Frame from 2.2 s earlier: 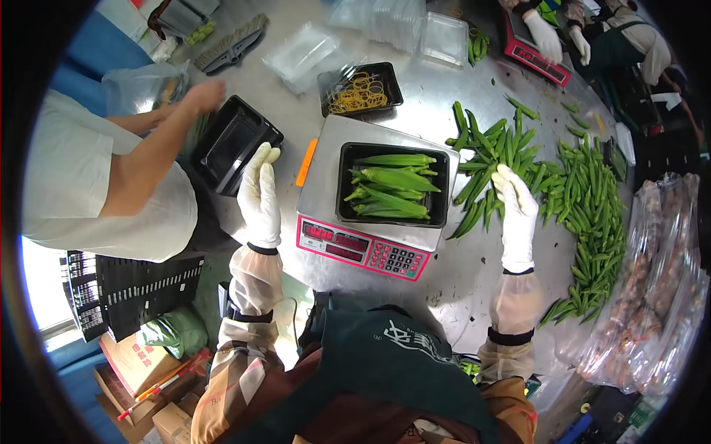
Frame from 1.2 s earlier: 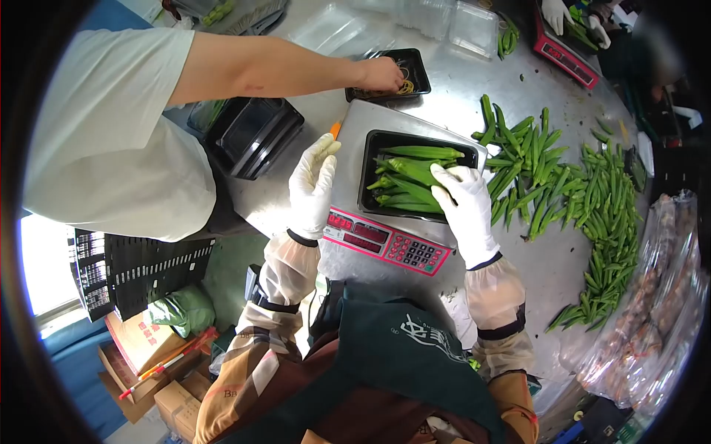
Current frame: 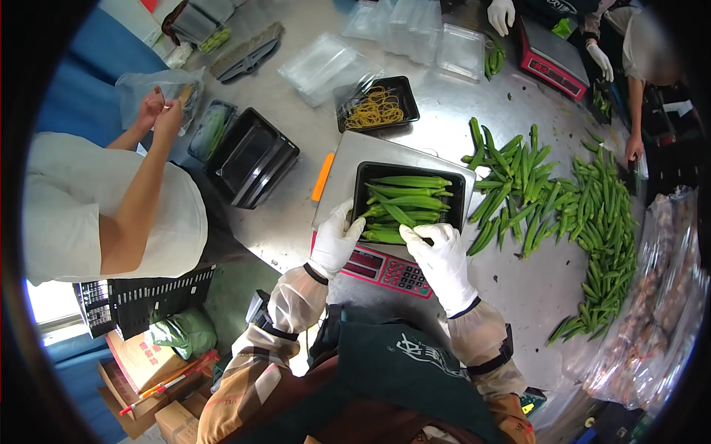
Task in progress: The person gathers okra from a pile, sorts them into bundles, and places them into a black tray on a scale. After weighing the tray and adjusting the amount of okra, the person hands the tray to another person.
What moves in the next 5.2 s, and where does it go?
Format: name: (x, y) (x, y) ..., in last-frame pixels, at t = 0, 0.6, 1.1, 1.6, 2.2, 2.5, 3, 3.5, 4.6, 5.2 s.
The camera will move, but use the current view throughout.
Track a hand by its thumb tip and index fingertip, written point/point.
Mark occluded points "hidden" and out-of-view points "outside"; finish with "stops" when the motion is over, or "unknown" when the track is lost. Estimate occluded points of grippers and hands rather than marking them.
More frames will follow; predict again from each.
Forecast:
black tray of okra: (409, 205) (410, 206) (410, 206) (410, 206) (330, 155) (289, 170) (234, 114) (235, 96) stops
black plastic tray: hidden hidden hidden hidden hidden hidden hidden (285, 140) (263, 121) (400, 195)
left hand: (362, 219)/(359, 198) (385, 215)/(375, 188) (285, 187)/(264, 164) (347, 210)/(343, 193) (281, 194)/(281, 175) (237, 204)/(239, 186) (201, 166)/(207, 156) (224, 105)/(223, 109) (282, 172)/(279, 162) (339, 114)/(339, 100)
right hand: (413, 244)/(406, 232) (433, 206)/(434, 190) (528, 401)/(534, 399) (500, 296)/(505, 286) (487, 261)/(491, 249) (481, 268)/(482, 256) (476, 269)/(476, 256) (472, 260)/(470, 253) (486, 312)/(488, 302) (485, 295)/(485, 288)

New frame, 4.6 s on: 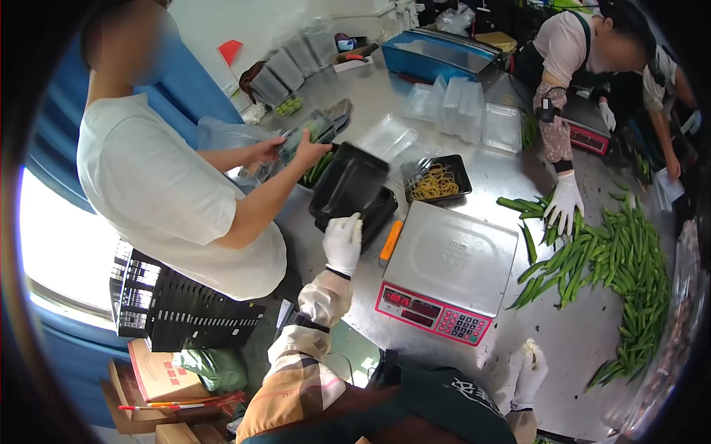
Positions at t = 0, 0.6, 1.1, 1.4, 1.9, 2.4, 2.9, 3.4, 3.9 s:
black plastic tray: (349, 184) (458, 250) (458, 250) (458, 250) (458, 250) (458, 250) (458, 250) (449, 255) (451, 257)
long okra pod: hidden hidden hidden hidden hidden (536, 214) (412, 222) (332, 174) hidden
short okra pod: hidden hidden hidden hidden hidden hidden (397, 262) (316, 192) hidden
left hand: (365, 225)/(363, 218) (408, 186)/(407, 174) (483, 153)/(494, 155) (398, 138)/(405, 136) (397, 160)/(408, 156) (377, 151)/(380, 150) (404, 257)/(394, 232) (323, 184)/(344, 181) (307, 170)/(301, 165)
right hand: (528, 352)/(530, 343) (527, 338)/(527, 332) (544, 304)/(546, 299) (564, 239)/(566, 238) (561, 219)/(571, 210) (532, 217)/(531, 212) (418, 226)/(411, 213) (489, 247)/(483, 242) (498, 247)/(493, 243)

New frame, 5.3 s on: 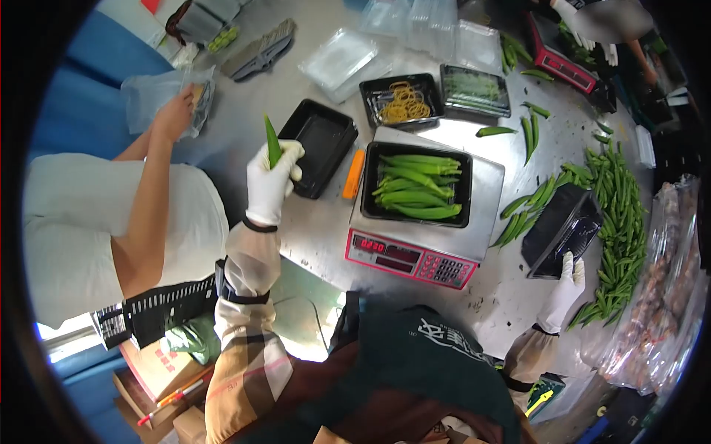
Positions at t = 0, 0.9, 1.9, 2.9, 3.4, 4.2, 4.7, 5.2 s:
black tray of okra: (417, 184) (293, 91) (262, 91) hidden hidden hidden hidden hidden
black plastic tray: (562, 232) (512, 213) (435, 200) (411, 176) stops
long okra pod: (272, 142) (241, 115) (410, 179) hidden hidden hidden hidden hidden
left hand: (299, 149)/(300, 152) (260, 119)/(255, 117) (413, 183)/(425, 162) (521, 284)/(551, 269) (631, 237)/(642, 223) (546, 270)/(564, 275) (502, 313)/(523, 309) (509, 309)/(524, 296)
right hand: (568, 254)/(568, 248) (533, 226)/(531, 219) (485, 227)/(496, 204) (591, 329)/(602, 334) (634, 267)/(639, 274) (564, 307)/(584, 283) (544, 340)/(560, 325) (583, 279)/(591, 275)

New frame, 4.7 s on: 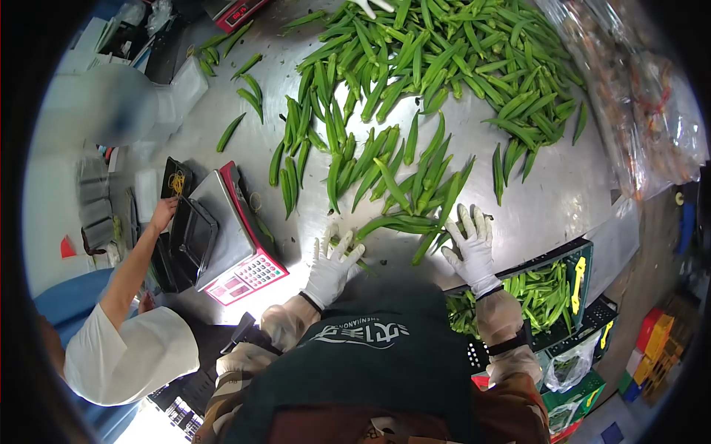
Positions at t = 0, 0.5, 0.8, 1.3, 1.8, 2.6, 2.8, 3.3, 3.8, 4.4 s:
pale okra pod: (392, 185) (392, 185) (392, 185) (392, 185) (392, 185) (377, 173) (472, 236) hidden hidden hidden
bunch of okra pods: hidden hidden hidden hidden hidden hidden hidden (345, 236) (365, 220) (427, 234)
left hand: (343, 266)/(363, 244) (336, 260)/(336, 237) (323, 246)/(321, 229) (339, 236)/(340, 220) (348, 231)/(350, 214) (318, 232)/(316, 219) (313, 239)/(312, 227) (346, 256)/(346, 240) (376, 236)/(376, 214) (407, 237)/(415, 218)
right hand: (450, 248)/(449, 217) (438, 134)/(450, 118) (508, 153)/(505, 141) (441, 195)/(435, 186) (424, 182)/(422, 176) (384, 183)/(395, 171) (480, 249)/(483, 238) (436, 259)/(447, 254) (479, 249)/(479, 249) (479, 213)/(488, 210)

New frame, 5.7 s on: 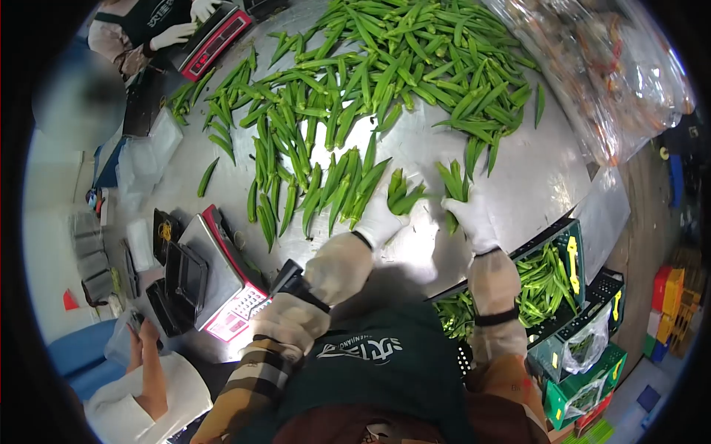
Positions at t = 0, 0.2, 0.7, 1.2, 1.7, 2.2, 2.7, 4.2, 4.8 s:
bunch of okra pods: (402, 194) (401, 226) (343, 274) (253, 289) (184, 289) (190, 282) stops
okra pod: hidden hidden hidden hidden hidden (291, 203) (173, 242) hidden hidden
small okra pod: hidden hidden hidden hidden hidden hidden hidden (265, 235) (180, 247)
left hand: (407, 219)/(400, 190) (381, 241)/(393, 217) (278, 252)/(315, 248) (219, 292)/(241, 275) (171, 283)/(169, 265) (141, 329)/(143, 318) (170, 320)/(167, 312) (165, 323)/(165, 312) (170, 320)/(169, 311)
right hand: (445, 198)/(449, 187) (424, 234)/(414, 214) (388, 280)/(364, 245) (250, 309)/(251, 286) (174, 302)/(179, 285) (287, 216)/(297, 187) (191, 249)/(178, 241) (262, 241)/(266, 234) (189, 257)/(189, 248)

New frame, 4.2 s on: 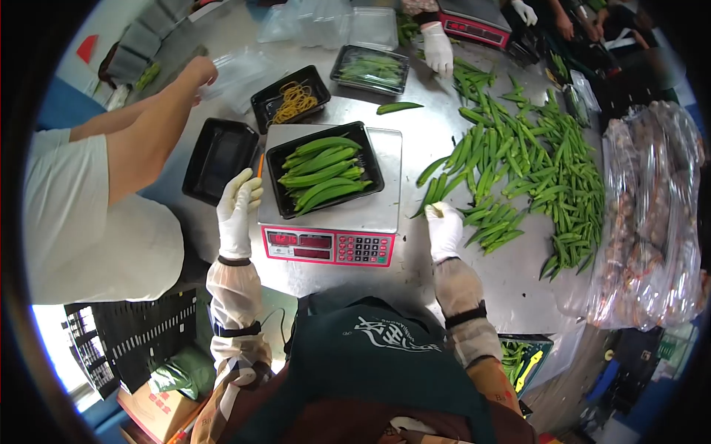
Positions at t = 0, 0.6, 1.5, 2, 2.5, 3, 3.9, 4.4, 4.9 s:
black plastic tray: (324, 170) (324, 170) (213, 109) (176, 147) (185, 140) (185, 140) hidden hidden hidden
black plastic tray: (221, 161) (221, 161) (221, 161) (221, 161) (222, 161) (329, 172) (349, 185) stops
bunch of okra pods: (322, 173) (322, 173) (217, 112) (178, 148) (178, 145) hidden hidden hidden hidden
small okra pod: (435, 208) (400, 149) hidden hidden hidden hidden hidden hidden hidden
handful of okra pods: hidden hidden hidden hidden hidden hidden (492, 217) (505, 207) (498, 181)
handful of okra pods: hidden hidden hidden hidden hidden hidden (524, 259) (513, 246) (525, 214)
left hand: (244, 185)/(248, 172) (253, 187)/(254, 174) (190, 152)/(194, 143) (176, 167)/(166, 176) (226, 170)/(226, 169) (318, 212)/(324, 200) (496, 216)/(496, 210) (504, 216)/(502, 201) (502, 197)/(502, 187)
right hand: (427, 209)/(434, 207) (406, 169)/(412, 161) (428, 247)/(433, 235) (429, 246)/(434, 235) (428, 249)/(434, 239) (432, 253)/(434, 244) (525, 258)/(523, 248) (510, 252)/(516, 243) (521, 219)/(526, 217)

